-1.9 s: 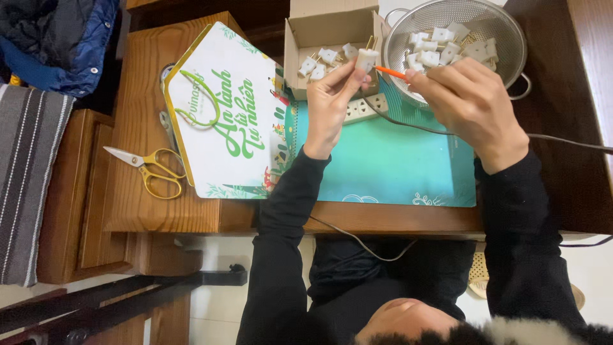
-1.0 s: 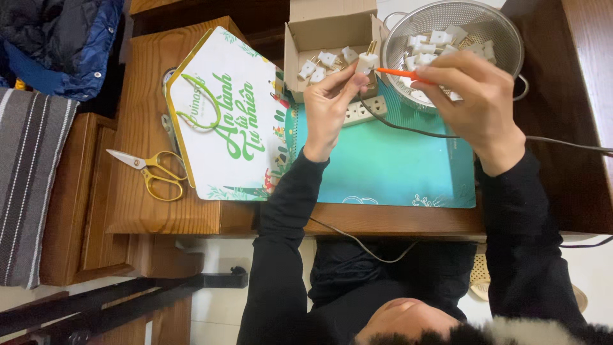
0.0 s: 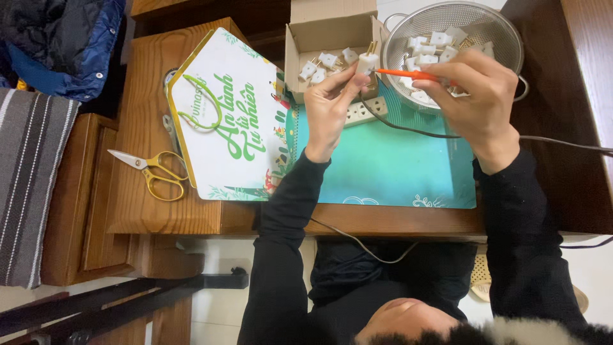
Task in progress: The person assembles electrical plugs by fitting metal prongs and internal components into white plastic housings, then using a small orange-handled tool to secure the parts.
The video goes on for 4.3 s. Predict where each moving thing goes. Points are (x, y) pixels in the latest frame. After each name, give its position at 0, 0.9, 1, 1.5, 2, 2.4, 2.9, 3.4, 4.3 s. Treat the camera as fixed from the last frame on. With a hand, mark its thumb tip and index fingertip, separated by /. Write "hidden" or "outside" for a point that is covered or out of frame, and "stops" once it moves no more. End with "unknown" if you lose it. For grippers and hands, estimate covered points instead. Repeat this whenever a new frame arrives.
right hand: (412, 77)/(425, 70) (418, 70)/(432, 79) (416, 69)/(431, 79) (419, 78)/(441, 70) (418, 82)/(437, 72) (417, 77)/(435, 71) (419, 73)/(430, 70) (411, 75)/(415, 69) (413, 76)/(410, 73)

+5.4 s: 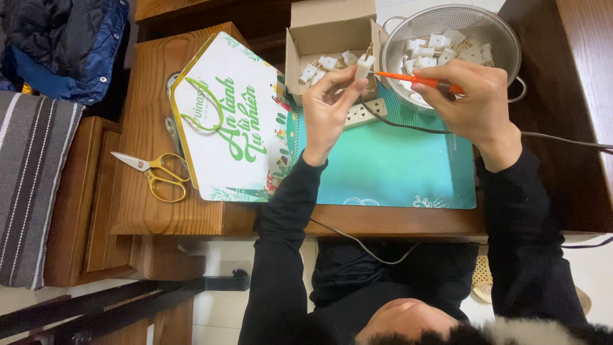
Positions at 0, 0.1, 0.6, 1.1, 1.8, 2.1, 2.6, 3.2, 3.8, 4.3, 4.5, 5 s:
white two-pin plug with dark cord: (364, 66) (364, 67) (360, 69) (361, 71) (371, 75) (386, 80) (386, 45) (411, 24) (417, 48) (435, 64) (414, 54) (343, 49)
small orange screwdriver: (420, 80) (419, 80) (414, 83) (414, 84) (436, 76) (385, 75) (395, 59) (420, 43) (417, 61) (431, 75) (415, 64) (352, 61)
left hand: (364, 84)/(359, 70) (364, 84)/(360, 71) (362, 83)/(358, 73) (359, 84)/(359, 74) (370, 88)/(366, 63) (385, 95)/(385, 65) (384, 64)/(388, 37) (408, 44)/(412, 18) (413, 69)/(413, 41) (430, 85)/(433, 55) (415, 74)/(415, 42) (338, 63)/(347, 41)
right hand: (414, 83)/(419, 74) (414, 83)/(419, 74) (414, 84)/(410, 81) (411, 85)/(413, 78) (436, 87)/(438, 67) (394, 90)/(390, 81) (347, 197)/(339, 204) (299, 213)/(287, 215) (303, 216)/(291, 214) (309, 209)/(299, 203) (312, 230)/(302, 227) (379, 99)/(386, 66)

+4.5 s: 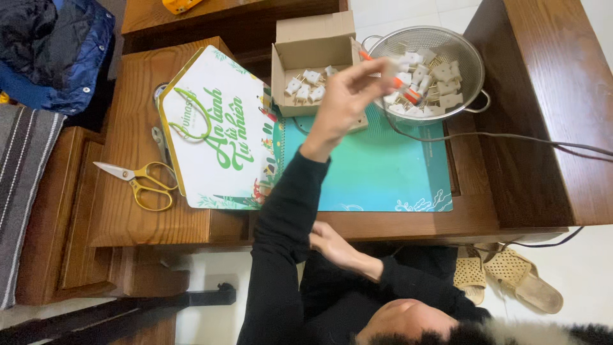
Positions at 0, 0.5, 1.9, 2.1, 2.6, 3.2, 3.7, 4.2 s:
white two-pin plug with dark cord: (391, 70) (326, 64) (342, 69) stops
small orange screwdriver: (392, 79) (335, 75) (394, 85) (393, 86) (395, 83) (391, 83) (388, 79) (391, 85)
left hand: (392, 87)/(391, 59) (322, 77)/(330, 57) (335, 81)/(341, 68) (338, 82)/(342, 68) (342, 84)/(340, 70) (342, 83)/(340, 72) (339, 83)/(337, 70) (340, 83)/(337, 68)
right hand: (300, 238)/(290, 235) (360, 109)/(366, 80) (394, 82)/(394, 83) (395, 80)/(395, 83) (387, 87)/(406, 76) (389, 84)/(394, 82) (395, 81)/(393, 79) (393, 85)/(398, 84)

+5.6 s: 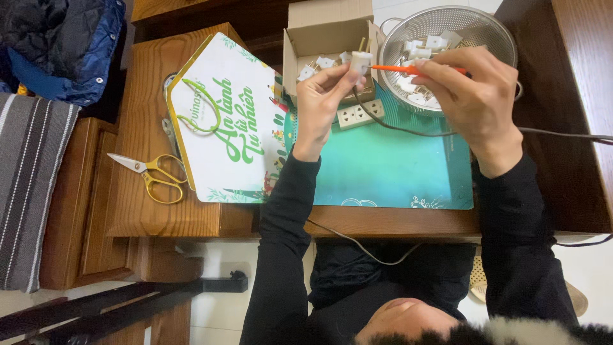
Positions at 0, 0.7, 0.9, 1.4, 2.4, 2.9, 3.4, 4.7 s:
white two-pin plug with dark cord: (359, 63) (368, 66) (368, 65) (366, 64) (337, 58) (351, 70) (369, 78) (375, 95)
small orange screwdriver: (417, 70) (421, 79) (421, 76) (419, 79) (350, 157) stops
left hand: (356, 76)/(357, 64) (366, 80)/(365, 66) (364, 79)/(364, 65) (363, 77)/(360, 65) (340, 64)/(341, 54) (347, 68)/(350, 70) (362, 73)/(378, 69) (322, 64)/(324, 55)
right hand: (412, 71)/(419, 65) (415, 80)/(425, 75) (417, 78)/(424, 66) (413, 76)/(419, 74) (346, 163)/(352, 158) (352, 140)/(357, 129) (368, 90)/(375, 79) (371, 101)/(372, 87)

